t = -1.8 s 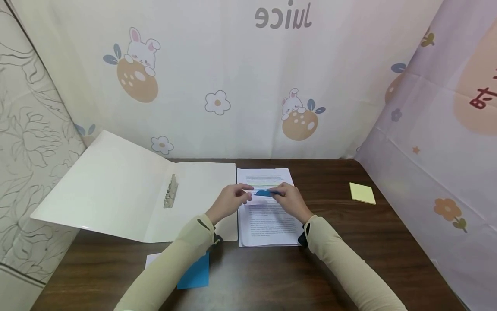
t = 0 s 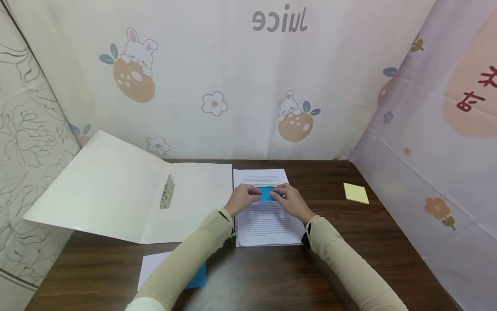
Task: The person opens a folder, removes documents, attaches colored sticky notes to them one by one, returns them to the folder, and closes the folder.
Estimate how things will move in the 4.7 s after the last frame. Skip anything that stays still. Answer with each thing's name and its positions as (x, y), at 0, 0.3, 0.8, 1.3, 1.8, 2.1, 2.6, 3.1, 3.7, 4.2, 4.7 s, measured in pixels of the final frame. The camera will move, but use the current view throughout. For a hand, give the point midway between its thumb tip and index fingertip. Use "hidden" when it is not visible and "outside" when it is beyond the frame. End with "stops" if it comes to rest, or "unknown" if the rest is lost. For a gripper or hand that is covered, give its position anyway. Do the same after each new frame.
blue sticky note: (266, 194) (268, 195) (270, 199) (271, 202) (271, 202) (269, 202) (269, 203) (272, 202) stops
left hand: (269, 196) (271, 198) (273, 203) (275, 209) (275, 210) (275, 209) (274, 206) (273, 207) (274, 206) (274, 213) (277, 232)
right hand: (278, 194) (281, 195) (284, 200) (286, 203) (284, 206) (278, 203) (276, 202) (287, 201) (285, 200) (289, 203) (300, 206)

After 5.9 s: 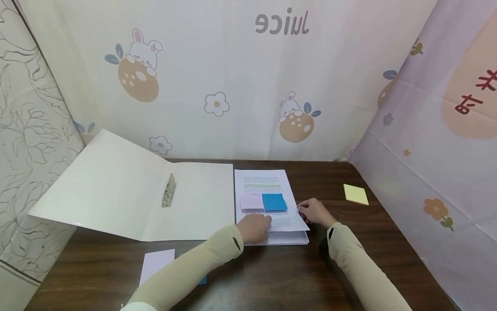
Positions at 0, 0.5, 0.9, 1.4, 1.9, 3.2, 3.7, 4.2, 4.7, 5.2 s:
blue sticky note: (274, 202) (274, 202) (274, 202) (265, 193) hidden hidden hidden hidden hidden hidden
printed white top page: (267, 203) (266, 200) (266, 199) (268, 190) (249, 171) (205, 184) stops
left hand: (274, 232) (270, 226) (270, 225) (267, 212) (242, 193) (180, 208) (197, 200) (225, 199) (246, 208) (254, 218)

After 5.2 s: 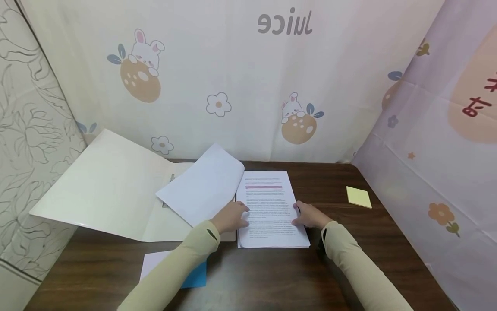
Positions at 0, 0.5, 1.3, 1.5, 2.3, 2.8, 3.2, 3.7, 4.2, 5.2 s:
yellow sticky note pad: (358, 197) (358, 197) (358, 197) (358, 197) (356, 194) (353, 193) (354, 198) (356, 197) (353, 200) (332, 194)
right hand: (302, 216) (302, 215) (336, 196) (345, 194) (364, 200) (367, 200) (370, 202) (371, 204) (371, 204) (350, 195)

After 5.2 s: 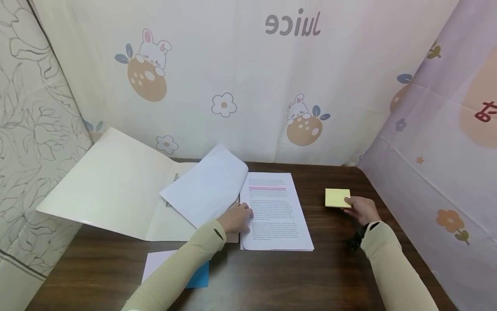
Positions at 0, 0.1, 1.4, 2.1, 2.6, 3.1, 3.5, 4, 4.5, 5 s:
yellow sticky note pad: (338, 198) (335, 197) (289, 198) (270, 203) (268, 205) (265, 205) (265, 208) (265, 210) (264, 213) (266, 217)
left hand: (258, 225) (258, 225) (263, 218) (267, 201) (267, 202) (266, 201) (266, 202) (267, 204) (266, 202) (270, 202)
right hand: (356, 199) (353, 197) (307, 197) (288, 202) (285, 204) (281, 205) (275, 206) (267, 214) (272, 210) (276, 204)

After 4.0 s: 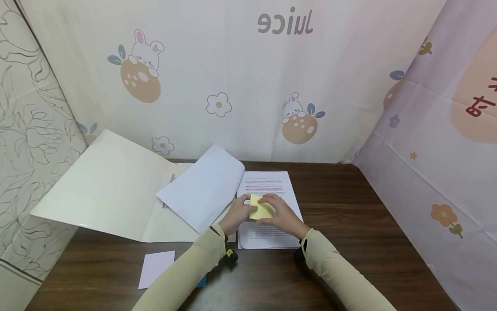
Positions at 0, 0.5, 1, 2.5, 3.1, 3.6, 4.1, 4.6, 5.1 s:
yellow sticky note pad: (261, 209) (260, 212) (262, 216) (246, 217) (233, 240) (227, 260) (222, 269) (214, 273) (214, 274)
single yellow sticky note: hidden (262, 204) (264, 199) (294, 192) (294, 193) (291, 194) stops
left hand: (264, 203) (263, 200) (267, 201) (251, 209) (242, 231) (234, 250) (228, 260) (221, 264) (232, 245)
right hand: (264, 213) (268, 209) (272, 202) (301, 194) stops

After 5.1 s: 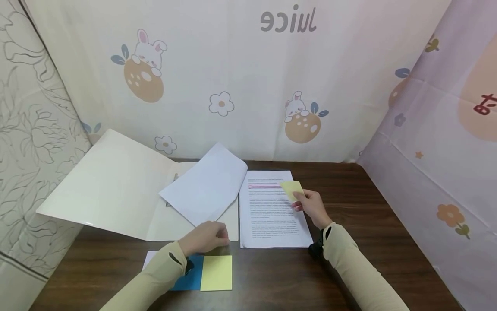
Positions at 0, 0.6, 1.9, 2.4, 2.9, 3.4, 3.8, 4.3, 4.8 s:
single yellow sticky note: (293, 191) (288, 190) (279, 189) (274, 192) (271, 198) stops
left hand: (234, 245) (242, 225) (257, 204) (267, 198) (272, 197) (269, 199) (269, 201) stops
right hand: (302, 193) (300, 192) (290, 194) (285, 197) (280, 200) (276, 202) (283, 200) (282, 199) (282, 203)

